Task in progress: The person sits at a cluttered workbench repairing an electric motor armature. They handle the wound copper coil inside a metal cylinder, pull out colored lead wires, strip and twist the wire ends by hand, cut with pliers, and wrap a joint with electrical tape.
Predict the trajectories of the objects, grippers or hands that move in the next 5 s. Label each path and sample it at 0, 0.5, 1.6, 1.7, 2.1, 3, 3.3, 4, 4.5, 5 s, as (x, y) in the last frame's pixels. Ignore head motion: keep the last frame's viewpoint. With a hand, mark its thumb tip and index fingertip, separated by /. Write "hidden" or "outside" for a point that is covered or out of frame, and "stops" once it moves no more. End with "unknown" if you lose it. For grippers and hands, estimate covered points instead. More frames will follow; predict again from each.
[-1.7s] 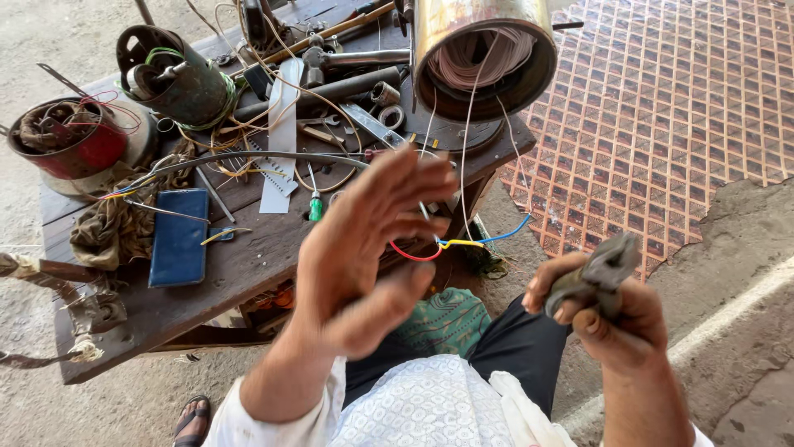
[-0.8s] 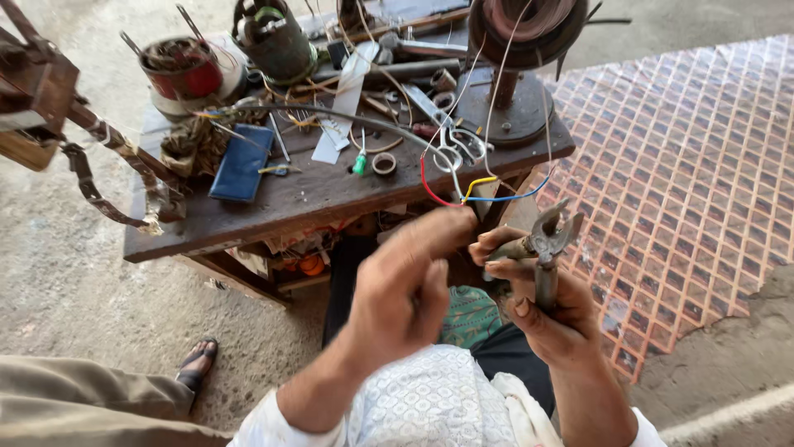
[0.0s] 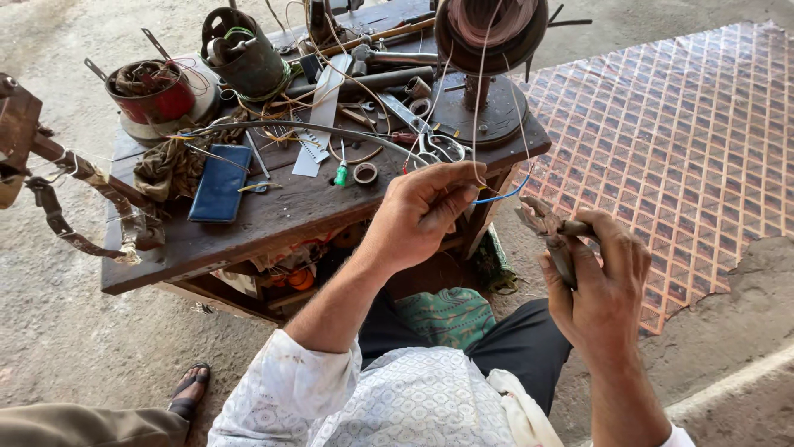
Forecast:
metal pliers with dark handles: (553, 236) (532, 230) (578, 262) (572, 252) (543, 127) (507, 170) (461, 111) stops
large steel scissors: (419, 127) (419, 127) (419, 127) (419, 127) (419, 127) (419, 127) (419, 127) (483, 203) (528, 240) (525, 228)
grey cable with red, yellow and blue leads: (341, 132) (345, 134) (332, 131) (332, 131) (332, 131) (335, 129) (329, 123) (327, 125) (335, 133) (345, 138)
white motor lead wire: (478, 93) (478, 95) (483, 63) (484, 35) (486, 27) (455, 96) (461, 87) (464, 86) (474, 88) (476, 88)
left hand: (471, 194)/(480, 170) (476, 202)/(480, 191) (452, 135)/(473, 75) (458, 120)/(478, 49) (457, 120)/(470, 42) (446, 206)/(453, 176) (440, 204)/(449, 185) (453, 203)/(465, 187) (487, 207)/(497, 196) (489, 208)/(502, 197)
right hand: (542, 256)/(561, 236) (531, 243)/(549, 231) (577, 301)/(602, 276) (570, 290)/(597, 262) (540, 185)/(574, 168) (493, 191)/(507, 184) (460, 129)/(464, 113) (489, 207)/(484, 219) (483, 300)/(505, 245) (461, 285)/(504, 218)

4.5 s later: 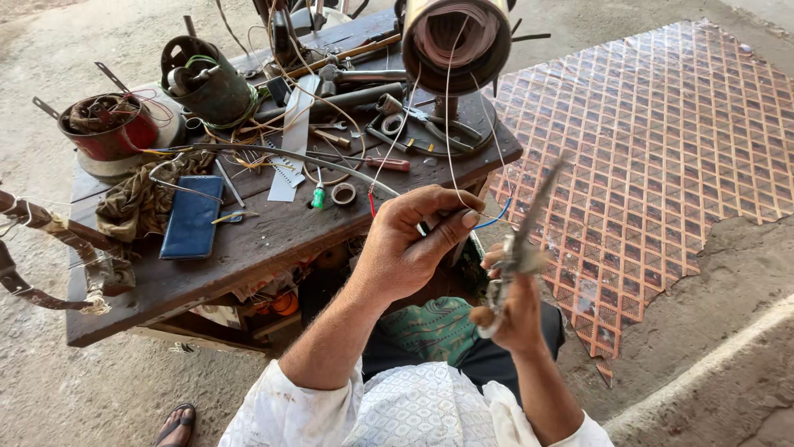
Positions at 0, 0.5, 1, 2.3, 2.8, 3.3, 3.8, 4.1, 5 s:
large steel scissors: (515, 252) (507, 242) (513, 242) (412, 141) (397, 149) stops
roll of black electrical tape: (344, 194) (344, 194) (344, 194) (344, 194) (344, 194) (344, 194) (344, 194) (344, 194) (356, 173)
grey cable with red, yellow and blue leads: (310, 159) (321, 164) (333, 160) (319, 146) (320, 142) (300, 136) (293, 136) (295, 129) (303, 133)
white motor lead wire: (447, 106) (445, 105) (441, 96) (433, 109) (451, 111) (472, 96) (477, 110) (475, 125) (476, 127)
left hand: (470, 220)/(479, 208) (472, 221)/(484, 209) (487, 215)/(494, 209) (434, 231)/(430, 204) (438, 235)/(438, 214) (430, 218)/(428, 201) (441, 225)/(435, 210) (430, 256)/(412, 206) (450, 252)/(425, 207)
right hand: (475, 312)/(490, 253) (452, 300)/(486, 227) (459, 283)/(488, 248) (425, 180)/(441, 167) (464, 220)/(446, 203) (460, 205)/(435, 182) (491, 172)/(499, 148) (477, 146)/(477, 140) (364, 188)/(366, 179)

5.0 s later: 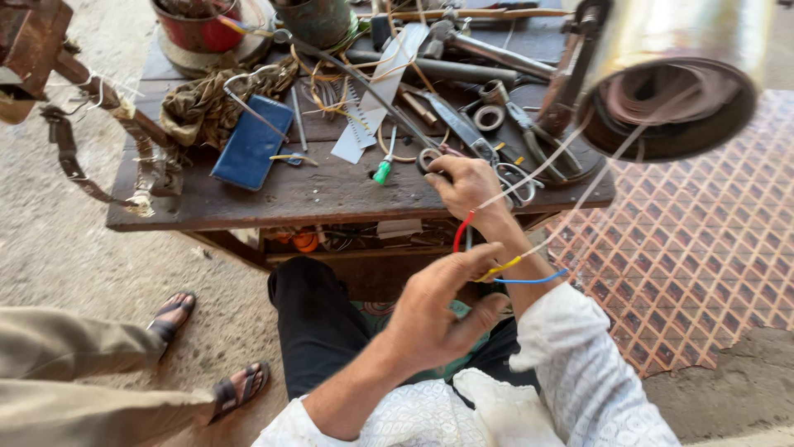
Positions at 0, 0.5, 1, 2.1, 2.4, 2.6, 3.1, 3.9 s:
roll of black electrical tape: (431, 161) (617, 306) (506, 246) (506, 248) (506, 254) (505, 265) (516, 280) (519, 287)
grey cable with red, yellow and blue leads: (403, 118) (402, 136) (390, 132) (385, 130) (386, 132) (387, 132) (388, 137) (393, 144)
white motor lead wire: (595, 184) (576, 169) (580, 161) (577, 169) (583, 168) (583, 166) (585, 174) (589, 175)
left hand: (503, 299)/(498, 244) (491, 281)/(496, 237) (479, 247)/(488, 225) (478, 240)/(476, 224) (480, 249)/(475, 231) (475, 256)/(473, 239) (478, 272)/(479, 259) (486, 276)/(495, 259)
right hand: (429, 175)/(435, 165) (590, 315)/(587, 293) (509, 273)/(507, 251) (500, 271)/(507, 250) (506, 276)/(508, 259) (509, 288)/(510, 269) (530, 301)/(517, 278) (526, 309)/(522, 288)

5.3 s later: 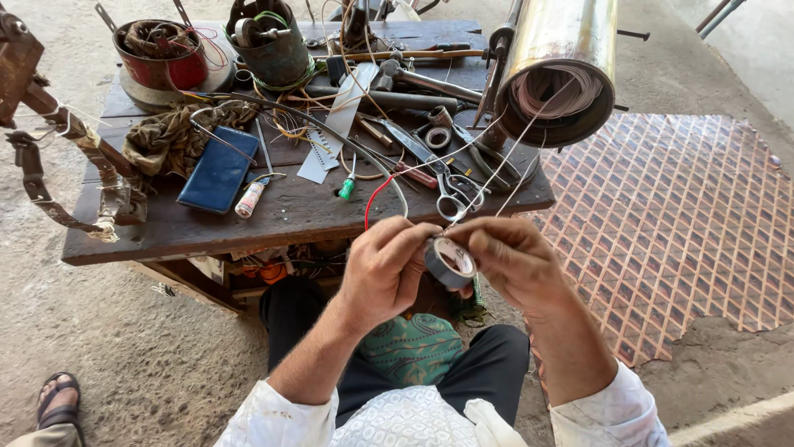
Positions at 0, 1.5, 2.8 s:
roll of black electrical tape: (450, 262) (439, 244) (430, 232)
white motor lead wire: (511, 151) (496, 152) (486, 150)
right hand: (482, 250)/(457, 242) (465, 258)/(451, 217) (455, 242)/(450, 212)

